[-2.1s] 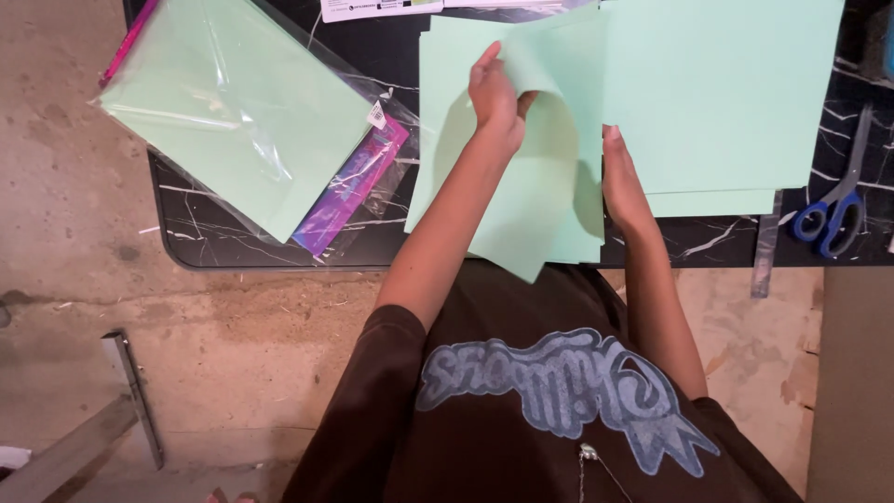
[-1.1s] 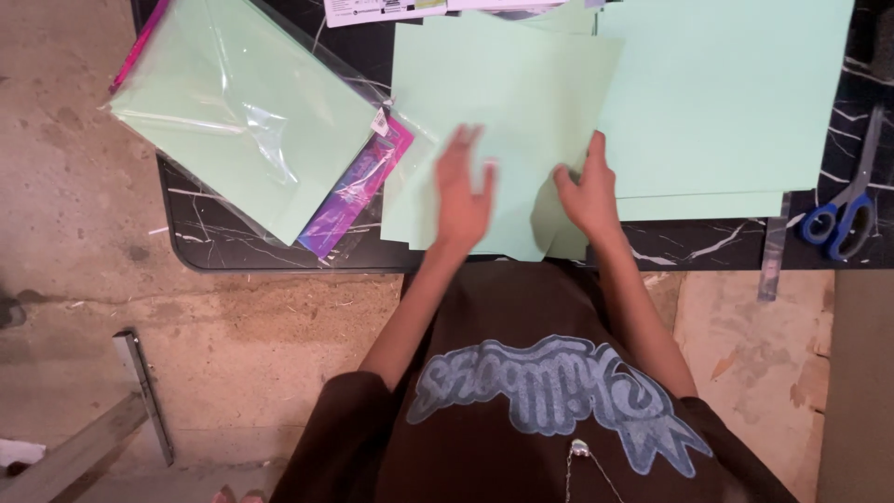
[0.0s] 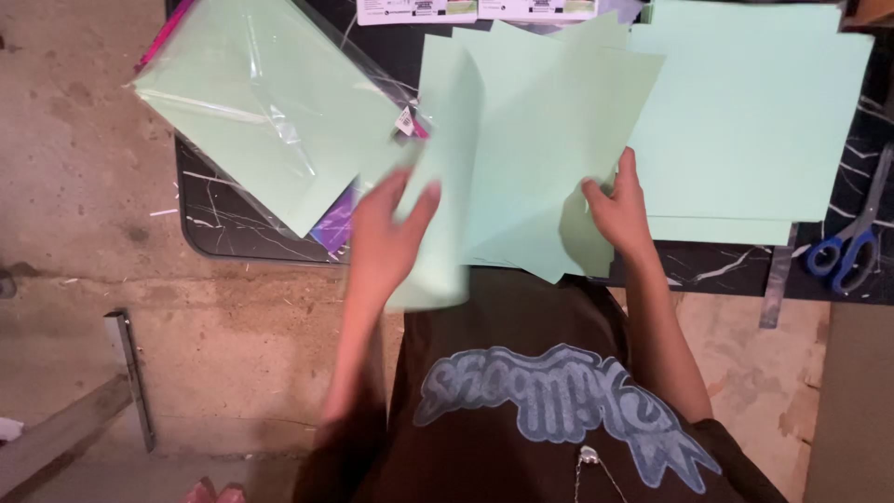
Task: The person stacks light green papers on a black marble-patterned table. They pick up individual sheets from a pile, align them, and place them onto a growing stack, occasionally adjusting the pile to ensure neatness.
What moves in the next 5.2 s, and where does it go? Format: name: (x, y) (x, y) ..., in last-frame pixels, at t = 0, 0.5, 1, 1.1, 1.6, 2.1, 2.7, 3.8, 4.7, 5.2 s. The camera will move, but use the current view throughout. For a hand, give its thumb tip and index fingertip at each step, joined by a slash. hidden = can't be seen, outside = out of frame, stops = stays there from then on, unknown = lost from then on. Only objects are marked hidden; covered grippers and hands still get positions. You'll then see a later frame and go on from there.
light green paper sheet: (412, 189) (544, 169) (512, 157) hidden hidden hidden hidden hidden hidden hidden
light green paper sheet: hidden hidden hidden hidden (278, 113) (332, 162) (551, 170) hidden hidden hidden
light green paper sheet: hidden hidden hidden hidden hidden hidden hidden (276, 120) (355, 172) (534, 157)
left hand: (437, 189)/(428, 175) (497, 90)/(505, 79) (504, 187)/(493, 142) (468, 185)/(452, 145) (341, 204)/(306, 181) (400, 223)/(394, 224) (532, 84)/(537, 96) (372, 205)/(330, 178) (417, 224)/(415, 201) (535, 65)/(534, 54)
right hand: (587, 179)/(604, 144) (582, 172)/(604, 134) (602, 160)/(603, 153) (586, 168)/(609, 151) (580, 179)/(598, 153) (581, 179)/(600, 151) (593, 179)/(610, 148) (574, 179)/(590, 163) (573, 176)/(589, 157) (578, 174)/(591, 148)

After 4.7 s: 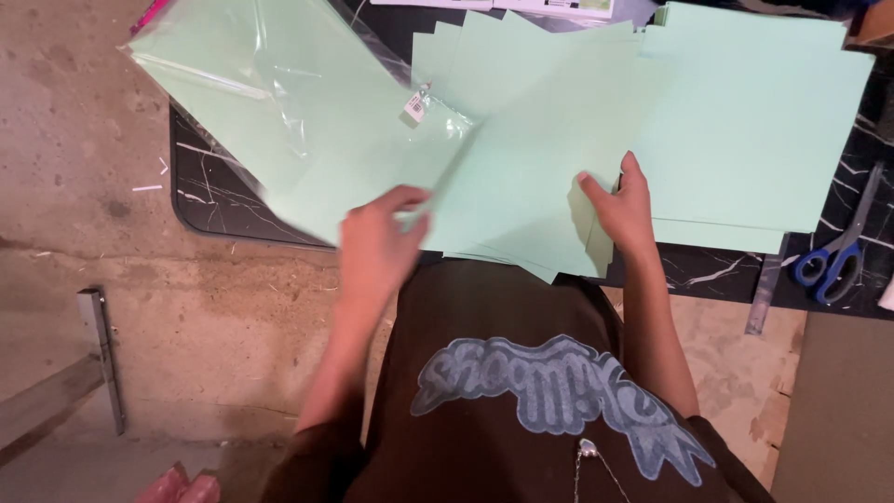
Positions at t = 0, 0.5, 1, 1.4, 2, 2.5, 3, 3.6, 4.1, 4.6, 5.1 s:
light green paper sheet: (363, 154) (542, 153) (510, 150) hidden hidden hidden hidden hidden hidden hidden hidden
light green paper sheet: hidden hidden hidden hidden (297, 100) (490, 190) (541, 149) hidden hidden hidden hidden
light green paper sheet: hidden hidden hidden hidden hidden hidden hidden hidden (283, 103) (347, 149) (534, 172)
left hand: (423, 212)/(423, 188) (551, 59)/(552, 48) (530, 169)/(546, 132) (401, 187)/(391, 149) (342, 202)/(331, 183) (537, 139)/(528, 125) (559, 121)/(561, 105) (416, 168)/(389, 132) (376, 196)/(333, 156) (402, 228)/(403, 185) (559, 75)/(538, 49)

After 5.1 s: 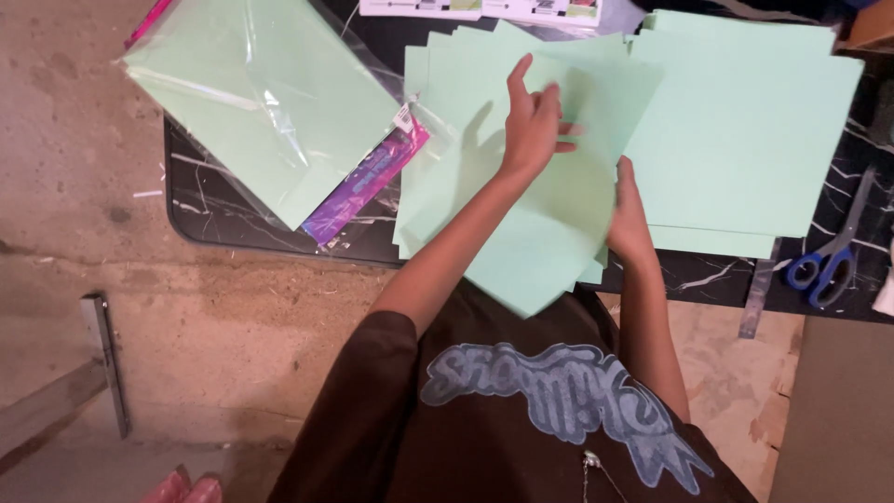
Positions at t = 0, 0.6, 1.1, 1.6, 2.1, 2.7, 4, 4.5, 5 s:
stack of light green paper: (511, 156) (505, 163) (507, 161) (516, 164) (502, 166) (506, 164) (521, 162) (495, 161) (483, 155)
light green paper sheet: (531, 182) (502, 163) hidden hidden hidden hidden hidden hidden hidden
light green paper sheet: hidden hidden (276, 113) (349, 178) (535, 201) (456, 151) hidden hidden hidden
light green paper sheet: hidden hidden hidden hidden hidden hidden (442, 238) (471, 152) (463, 153)
left hand: (553, 87)/(533, 61) (498, 137)/(483, 94) (339, 221)/(321, 200) (434, 227)/(430, 221) (553, 103)/(559, 88) (486, 162)/(473, 122) (509, 173)/(496, 164) (475, 89)/(491, 95) (348, 202)/(365, 199)
right hand: (580, 191)/(606, 155) (580, 192)/(600, 160) (582, 195)/(595, 166) (587, 195)/(605, 165) (576, 198)/(587, 162) (580, 197)/(595, 165) (580, 196)/(590, 166) (570, 183)/(581, 167) (523, 191)/(569, 156)

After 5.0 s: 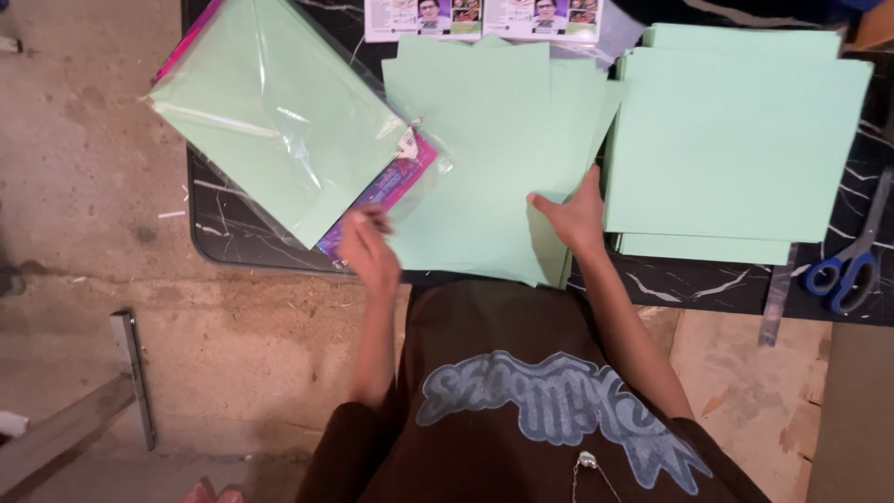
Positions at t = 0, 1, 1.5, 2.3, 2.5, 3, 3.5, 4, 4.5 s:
light green paper sheet: hidden (341, 173) (543, 200) (540, 163) (540, 163) (540, 163) (540, 163) hidden hidden
light green paper sheet: hidden hidden hidden (286, 110) (283, 105) (359, 153) (471, 228) (524, 174) (518, 173)
left hand: (362, 210)/(378, 208) (402, 235)/(391, 248) (510, 146)/(526, 137) (361, 202)/(335, 177) (349, 211)/(324, 185) (410, 230)/(395, 236) (486, 150)/(482, 159) (520, 162)/(515, 120) (400, 203)/(372, 175)
right hand: (532, 196)/(577, 161) (538, 194)/(573, 158) (544, 191)/(571, 159) (541, 193)/(572, 158) (541, 190)/(572, 157) (542, 191)/(571, 159) (542, 190)/(571, 155) (553, 191)/(565, 169) (549, 184)/(579, 150)

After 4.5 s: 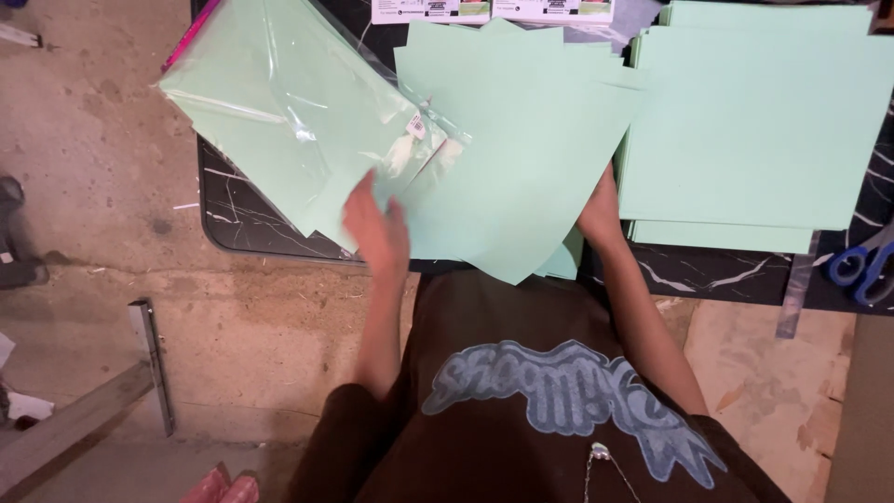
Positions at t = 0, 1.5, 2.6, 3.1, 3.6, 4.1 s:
stack of light green paper: (511, 145) (499, 144) (506, 150) (513, 154) (589, 141) (554, 151)
light green paper sheet: (335, 140) (465, 147) (591, 166) (516, 163) hidden hidden
left hand: (403, 197)/(374, 168) (534, 163)/(542, 110) (451, 121)/(438, 91) (421, 167)/(418, 142) (470, 166)/(428, 114) (448, 157)/(438, 132)
right hand: (555, 176)/(586, 140) (553, 173)/(584, 137) (619, 187)/(602, 179) (558, 179)/(594, 145) (681, 215)/(706, 178) (624, 191)/(655, 148)

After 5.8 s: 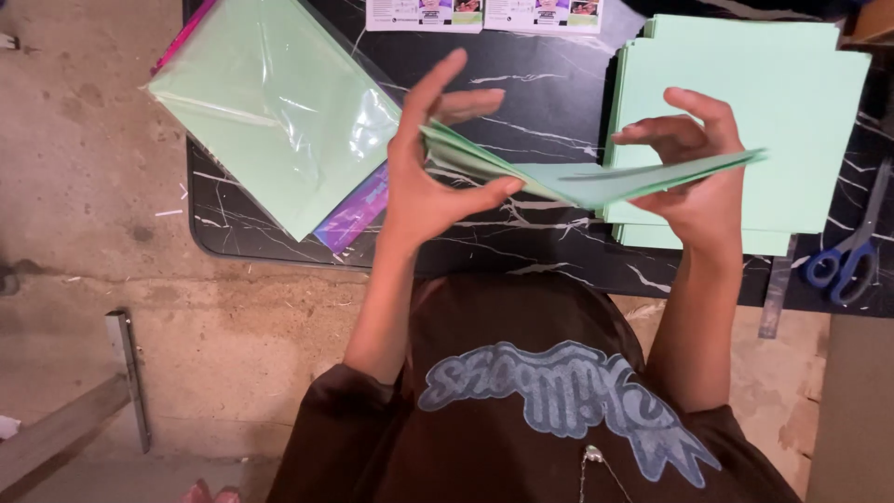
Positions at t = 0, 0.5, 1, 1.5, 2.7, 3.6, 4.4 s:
stack of light green paper: (573, 179) (579, 130) (577, 113) (546, 160) (537, 163) (543, 160) (558, 150)
light green paper sheet: hidden hidden hidden (287, 117) (538, 161) hidden hidden
light green paper sheet: hidden hidden hidden hidden hidden (298, 119) (494, 221)
left hand: (515, 189)/(443, 66) (484, 152)/(467, 128) (363, 213)/(352, 183) (335, 201)/(325, 181) (523, 77)/(545, 83) (352, 213)/(343, 202) (549, 130)/(542, 132)
right hand: (625, 197)/(677, 105) (610, 160)/(624, 143) (588, 178)/(596, 175) (574, 197)/(580, 187) (586, 176)/(586, 163) (579, 182)/(585, 169) (593, 174)/(590, 166)

